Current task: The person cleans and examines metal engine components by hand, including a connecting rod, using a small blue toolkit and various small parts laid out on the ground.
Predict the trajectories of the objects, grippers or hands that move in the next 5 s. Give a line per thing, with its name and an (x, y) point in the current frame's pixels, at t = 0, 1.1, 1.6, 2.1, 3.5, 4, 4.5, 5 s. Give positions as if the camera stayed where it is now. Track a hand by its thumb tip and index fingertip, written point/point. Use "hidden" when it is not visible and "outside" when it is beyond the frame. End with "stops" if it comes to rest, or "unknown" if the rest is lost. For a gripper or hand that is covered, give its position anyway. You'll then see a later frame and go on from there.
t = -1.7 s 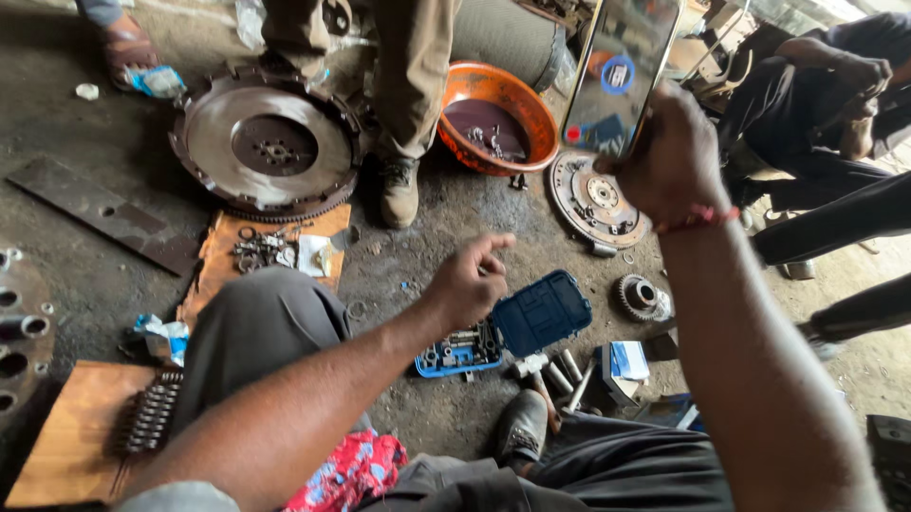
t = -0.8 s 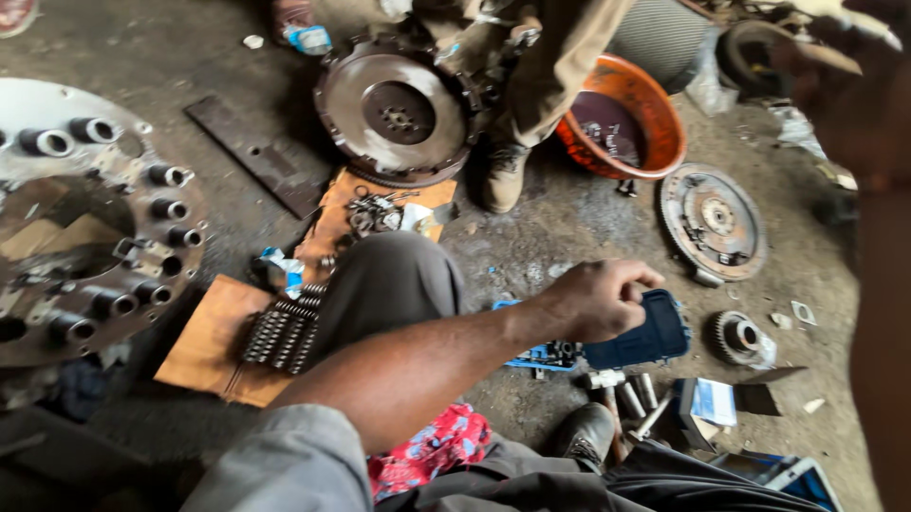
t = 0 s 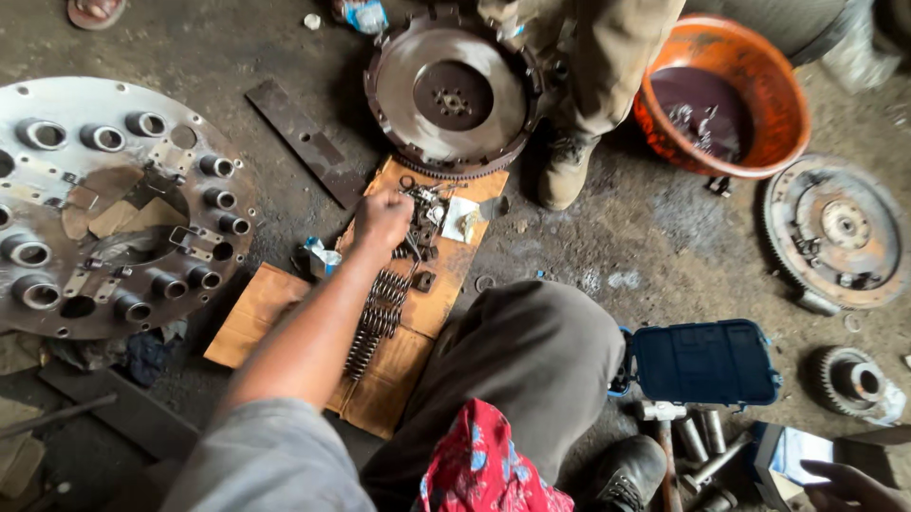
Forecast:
white paper with yellow grease: (463, 220) (459, 236) (461, 271) (473, 263) stops
left hand: (409, 201)/(410, 207) (446, 217)/(445, 215) (445, 274)/(443, 270) (451, 328)/(443, 311) (446, 327)/(456, 308) (424, 278)/(426, 258) (596, 250)/(608, 223) (708, 307)/(753, 270)

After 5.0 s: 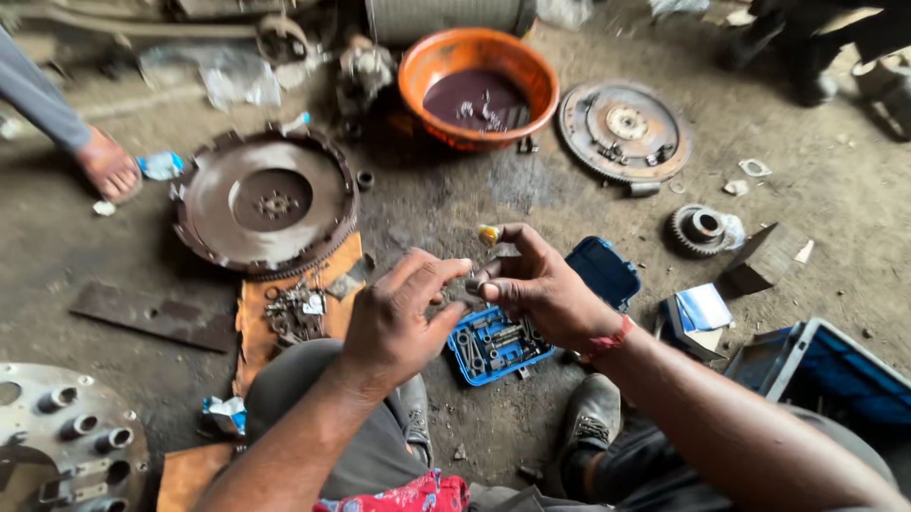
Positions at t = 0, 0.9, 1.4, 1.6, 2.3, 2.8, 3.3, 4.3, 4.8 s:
small metal bearing bush: (475, 286) (492, 310) (492, 304) (496, 302) (501, 331) (506, 354) (536, 320) (594, 291) (605, 291)
left hand: (463, 307)/(463, 268) (504, 327)/(486, 312) (505, 320)/(486, 306) (500, 320)/(494, 297) (479, 355)/(482, 356) (479, 357)/(477, 368) (479, 295)/(484, 328) (460, 393)/(464, 381) (472, 397)/(463, 378)
right hand: (489, 284)/(483, 236) (561, 368)/(503, 301) (589, 350)/(509, 295) (597, 311)/(532, 285) (533, 329)/(531, 319) (511, 352)/(502, 342) (532, 326)/(524, 309) (604, 293)/(599, 280) (605, 309)/(602, 279)

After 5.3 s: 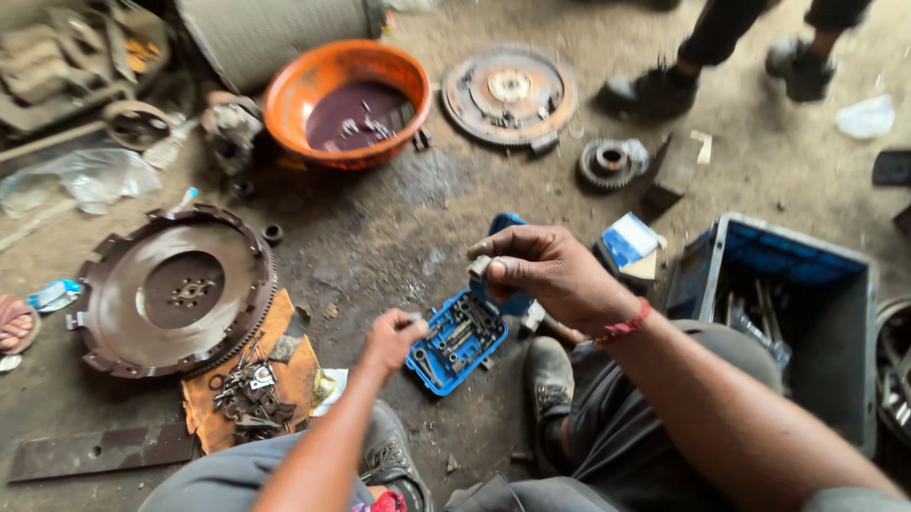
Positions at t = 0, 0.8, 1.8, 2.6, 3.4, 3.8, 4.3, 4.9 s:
small metal bearing bush: (480, 265) (414, 336) hidden (414, 332) (422, 330) (418, 328) hidden hidden
grey metal connecting rod lever: (411, 321) (393, 354) (397, 365) (409, 363) (412, 368) (412, 369) (409, 371) (405, 375)
left hand: (423, 324)/(417, 326) (381, 341)/(392, 332) (387, 338)/(412, 342) (388, 343)/(414, 342) (392, 346)/(420, 347) (393, 347)/(421, 347) (406, 357)/(423, 343) (410, 360)/(428, 351)
right hand: (495, 268)/(478, 255) (422, 343)/(411, 328) (402, 371)/(389, 347) (435, 346)/(413, 337) (439, 338)/(410, 329) (426, 325)/(409, 321) (422, 339)/(412, 320) (407, 368)/(391, 355)

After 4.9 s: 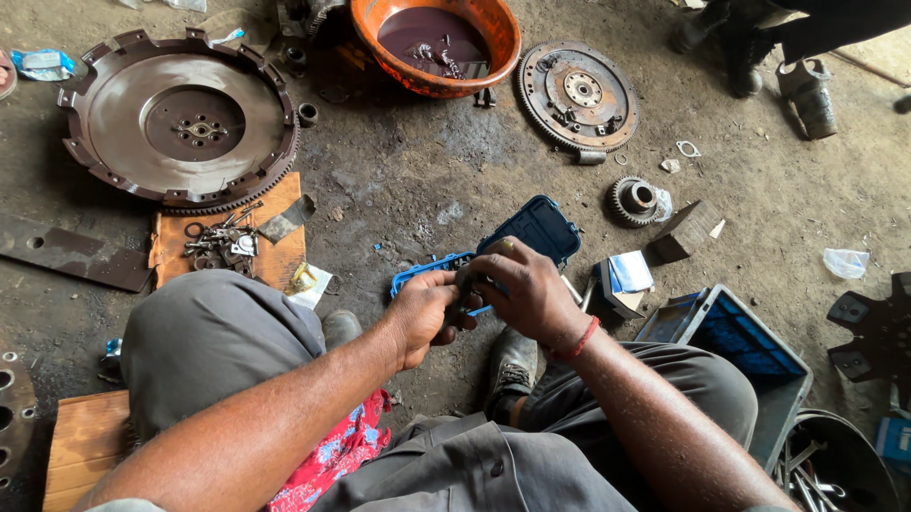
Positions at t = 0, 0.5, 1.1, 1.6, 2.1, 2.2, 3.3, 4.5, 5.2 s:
grey metal connecting rod lever: (458, 294) (467, 288) (473, 289) (481, 291) (473, 278) (478, 276) (461, 280) (456, 266) (460, 279)
left hand: (458, 286)/(475, 285) (460, 295)/(463, 293) (455, 294)/(451, 289) (461, 296)/(457, 289) (466, 290)/(458, 282) (470, 292)/(463, 282) (465, 282)/(458, 272) (455, 257)/(447, 257) (460, 268)/(450, 265)
right hand: (476, 286)/(470, 268) (482, 298)/(490, 257) (484, 299)/(474, 283) (500, 306)/(483, 282) (496, 285)/(493, 263) (501, 279)/(499, 263) (502, 281)/(492, 263) (489, 289)/(480, 253) (493, 279)/(485, 269)

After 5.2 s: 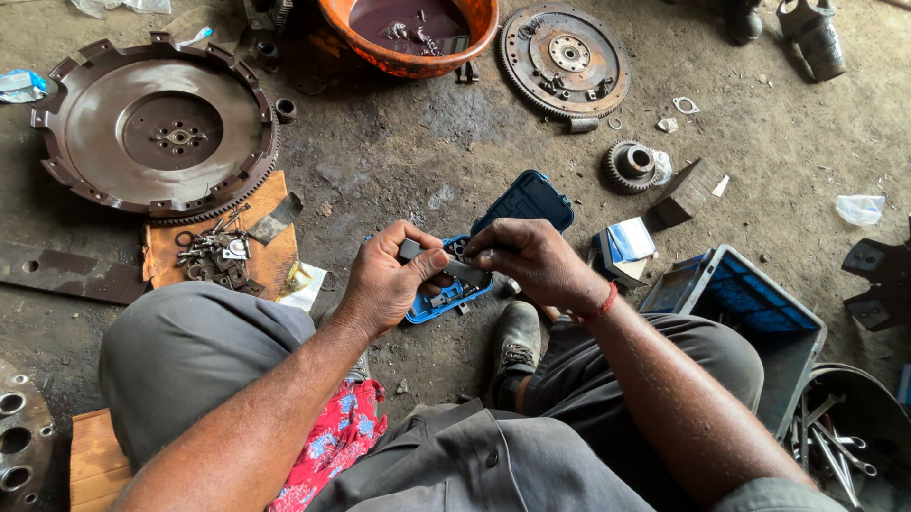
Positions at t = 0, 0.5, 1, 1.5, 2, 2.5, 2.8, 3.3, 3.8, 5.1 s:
grey metal connecting rod lever: (446, 263) (440, 259) (413, 226) (403, 215) (409, 210) (419, 223) (423, 234) (423, 244) (427, 247) (459, 279)
short steel pin: hidden hidden hidden hidden hidden (472, 234) (506, 202) (511, 199) (516, 195) hidden
left hand: (445, 252)/(435, 249) (442, 259)/(429, 254) (410, 234)/(400, 243) (403, 222)/(390, 223) (406, 220)/(395, 226) (417, 239)/(403, 243) (420, 247)/(406, 249) (422, 256)/(410, 256) (428, 258)/(416, 257) (457, 294)/(446, 283)
right hand: (479, 261)/(470, 251) (463, 271)/(461, 245) (481, 231)/(479, 232) (447, 278)/(444, 266) (449, 269)/(447, 268) (486, 245)/(471, 234) (519, 229)/(519, 231) (516, 225)/(491, 181) (523, 198)/(518, 237) (463, 251)/(452, 234)

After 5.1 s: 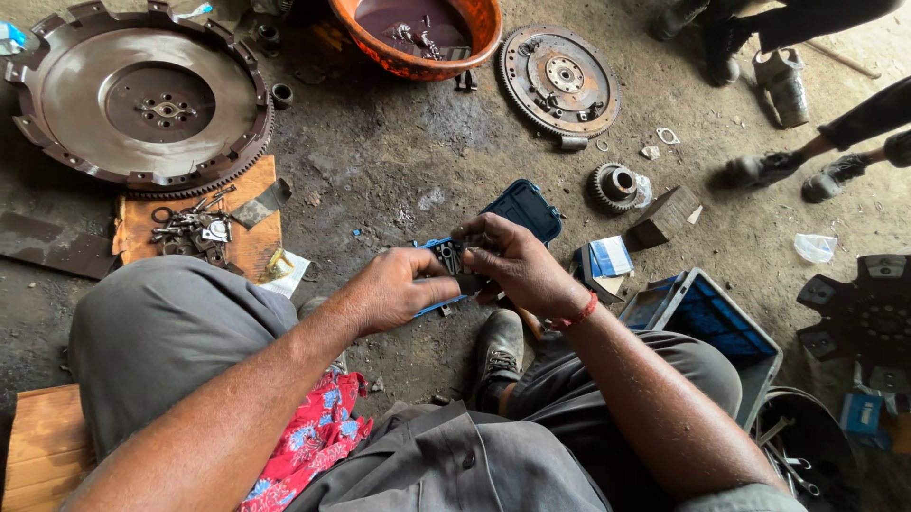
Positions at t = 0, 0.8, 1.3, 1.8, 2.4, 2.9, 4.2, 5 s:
grey metal connecting rod lever: (458, 282) hidden hidden (474, 273) (476, 263) (469, 257) (464, 259) (461, 256)
short steel pin: hidden (480, 250) (476, 264) (471, 282) (476, 262) (481, 259) (471, 248) (467, 241)
right hand: (465, 253)/(455, 236) (473, 255)/(461, 256) (493, 253)/(477, 252) (508, 253)/(485, 262) (517, 247)/(487, 253) (490, 263)/(468, 249) (489, 262)/(478, 258) (495, 258)/(484, 252)

